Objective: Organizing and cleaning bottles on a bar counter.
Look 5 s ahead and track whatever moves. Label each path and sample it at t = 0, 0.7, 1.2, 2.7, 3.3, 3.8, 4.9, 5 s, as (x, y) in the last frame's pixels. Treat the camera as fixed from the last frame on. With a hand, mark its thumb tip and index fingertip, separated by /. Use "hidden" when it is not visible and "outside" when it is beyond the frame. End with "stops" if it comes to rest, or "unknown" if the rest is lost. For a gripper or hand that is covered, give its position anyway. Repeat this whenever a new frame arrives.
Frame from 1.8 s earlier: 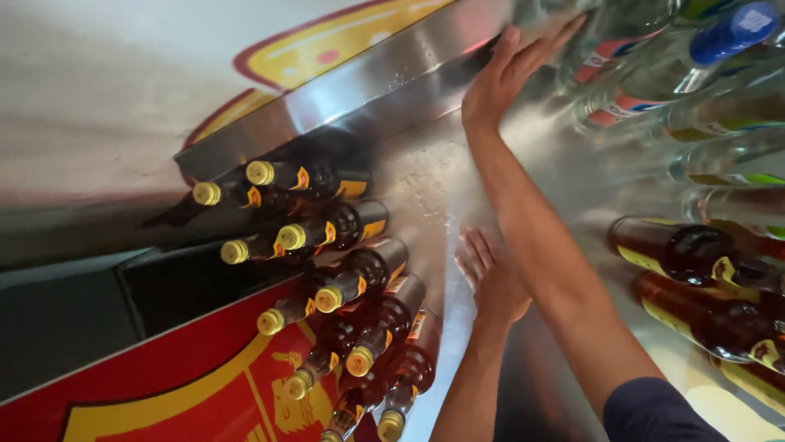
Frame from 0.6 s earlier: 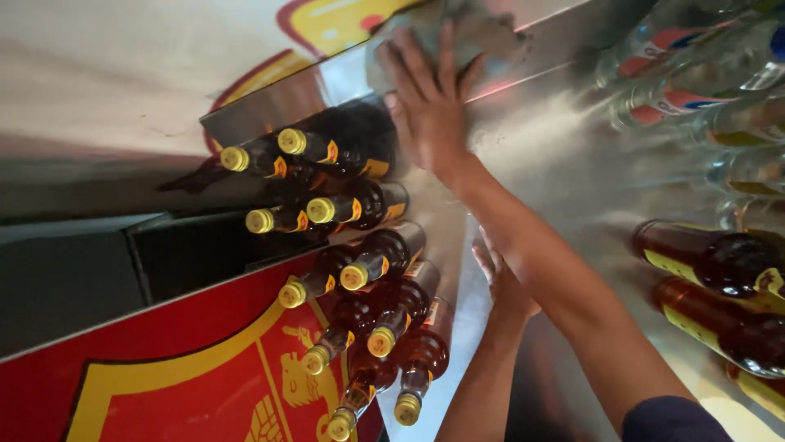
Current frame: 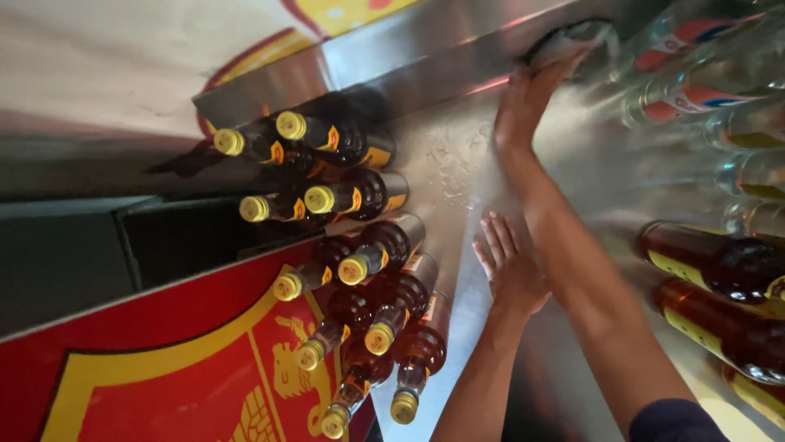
grey cleaning cloth: (569, 47) (516, 85) (446, 121) (481, 219) (566, 387) (560, 247) (561, 285) (573, 334)
left hand: (556, 284)/(504, 221) (557, 269)/(501, 220) (558, 294)/(518, 245) (491, 429)/(498, 414) (520, 426)/(523, 404) (521, 398)/(526, 382) (528, 422)/(538, 411) (525, 428)/(538, 419)
right hand: (517, 66)/(574, 46) (491, 110)/(500, 91) (404, 155)/(403, 127) (438, 254)/(443, 216) (517, 404)/(530, 373) (506, 265)/(529, 230) (518, 306)/(525, 271) (523, 350)/(535, 318)

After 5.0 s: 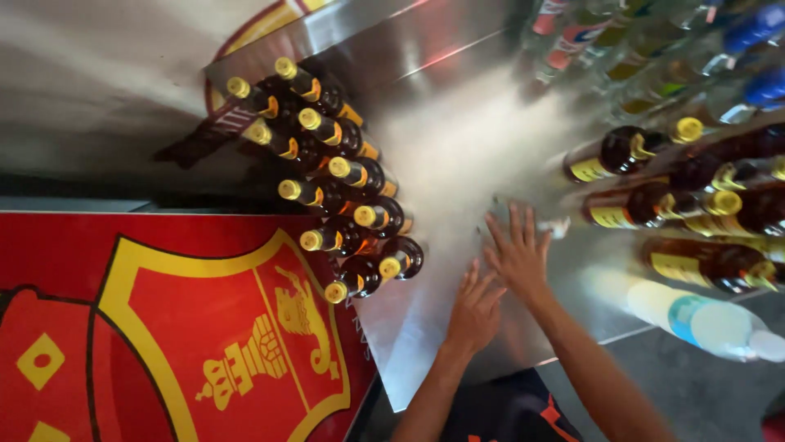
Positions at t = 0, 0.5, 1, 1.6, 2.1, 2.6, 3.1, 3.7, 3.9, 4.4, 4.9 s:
grey cleaning cloth: (520, 223) (522, 269) (422, 134) (430, 170) (509, 303) (514, 394) outside (526, 436) (525, 420) (528, 325) (529, 244)
left hand: (494, 300)/(503, 290) (487, 320)/(496, 306) (452, 311)/(453, 292) (465, 315)/(469, 296) (493, 344)/(501, 334) (506, 400)/(501, 370) (520, 440)/(512, 427) outside/(508, 430) (532, 430)/(522, 409) (519, 352)/(503, 322) (510, 312)/(511, 296)
right hand: (486, 249)/(489, 217) (489, 292)/(493, 261) (395, 170)/(392, 139) (407, 202)/(401, 172) (488, 336)/(486, 308) (529, 382)/(518, 371) outside/(537, 417) outside/(538, 405) (549, 428)/(541, 388) (512, 354)/(518, 324) (493, 270)/(513, 231)

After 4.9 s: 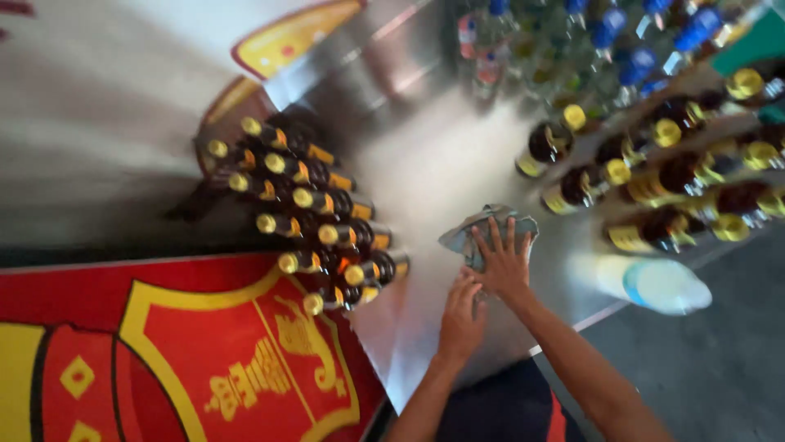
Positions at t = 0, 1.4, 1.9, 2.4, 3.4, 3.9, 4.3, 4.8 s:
grey cleaning cloth: (491, 236) (462, 126) (500, 233) (526, 299) (368, 140) (389, 177) (432, 259) (481, 337)
left hand: (478, 300)/(476, 285) (497, 255)/(479, 227) (507, 308)/(506, 301) (502, 338)/(505, 331) (433, 307)/(436, 301) (436, 321)/(438, 316) (449, 352)/(455, 348) (466, 391)/(471, 388)
right hand: (462, 265)/(473, 225) (443, 153)/(452, 121) (482, 258)/(494, 226) (505, 342)/(509, 306) (347, 168)/(344, 135) (381, 207)/(376, 177) (424, 288)/(421, 258) (487, 372)/(476, 346)

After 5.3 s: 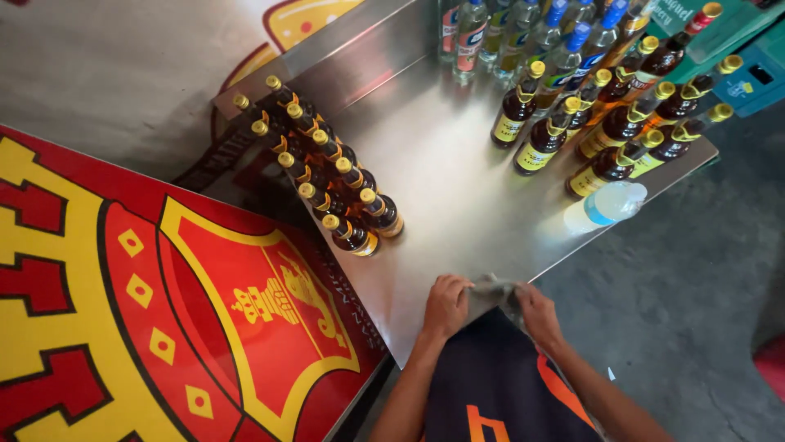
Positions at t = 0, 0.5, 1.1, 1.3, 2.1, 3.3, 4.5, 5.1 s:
grey cleaning cloth: (493, 298) (496, 295) (514, 256) (527, 280) (502, 249) (489, 271) (561, 194) (562, 183)
white plastic bottle with blue label: (604, 207) (604, 207) (604, 207) (604, 207) (604, 207) (464, 237) (457, 226) (457, 226)
brown liquor bottle with yellow label and cap: (610, 166) (610, 166) (610, 166) (610, 166) (610, 166) (610, 166) (602, 159) (547, 192)
left hand: (463, 293)/(471, 287) (482, 281)/(487, 284) (516, 264)/(516, 259) (523, 266)/(516, 256) (498, 237)/(505, 217) (488, 253)/(486, 239) (569, 182)/(562, 175) (575, 181)/(564, 170)
right hand: (516, 293)/(510, 287) (525, 270)/(501, 265) (530, 265)/(539, 217) (528, 267)/(525, 248) (566, 221)/(574, 200) (476, 249)/(471, 214) (594, 169)/(621, 142) (546, 213)/(537, 193)

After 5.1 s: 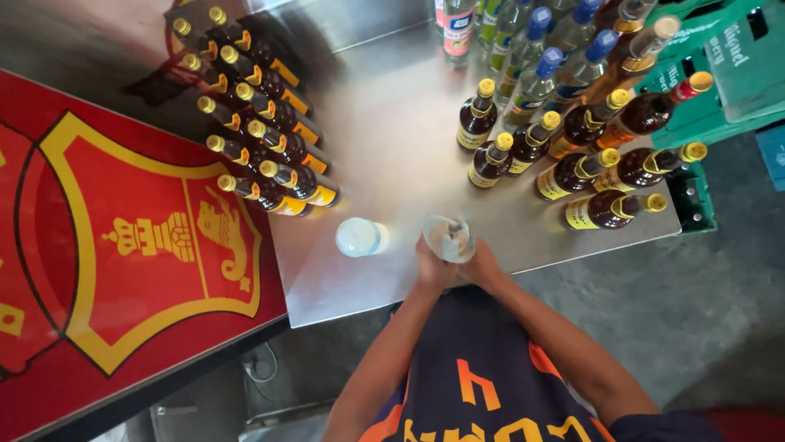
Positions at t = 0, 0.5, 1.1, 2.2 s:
grey cleaning cloth: (449, 239) (439, 246) (374, 286) (412, 307)
left hand: (462, 243)/(457, 227) (457, 248)/(436, 220) (401, 290)/(364, 252) (389, 316)/(407, 298)
right hand: (445, 256)/(444, 232) (442, 255)/(444, 221) (454, 254)/(473, 225) (437, 313)/(449, 296)

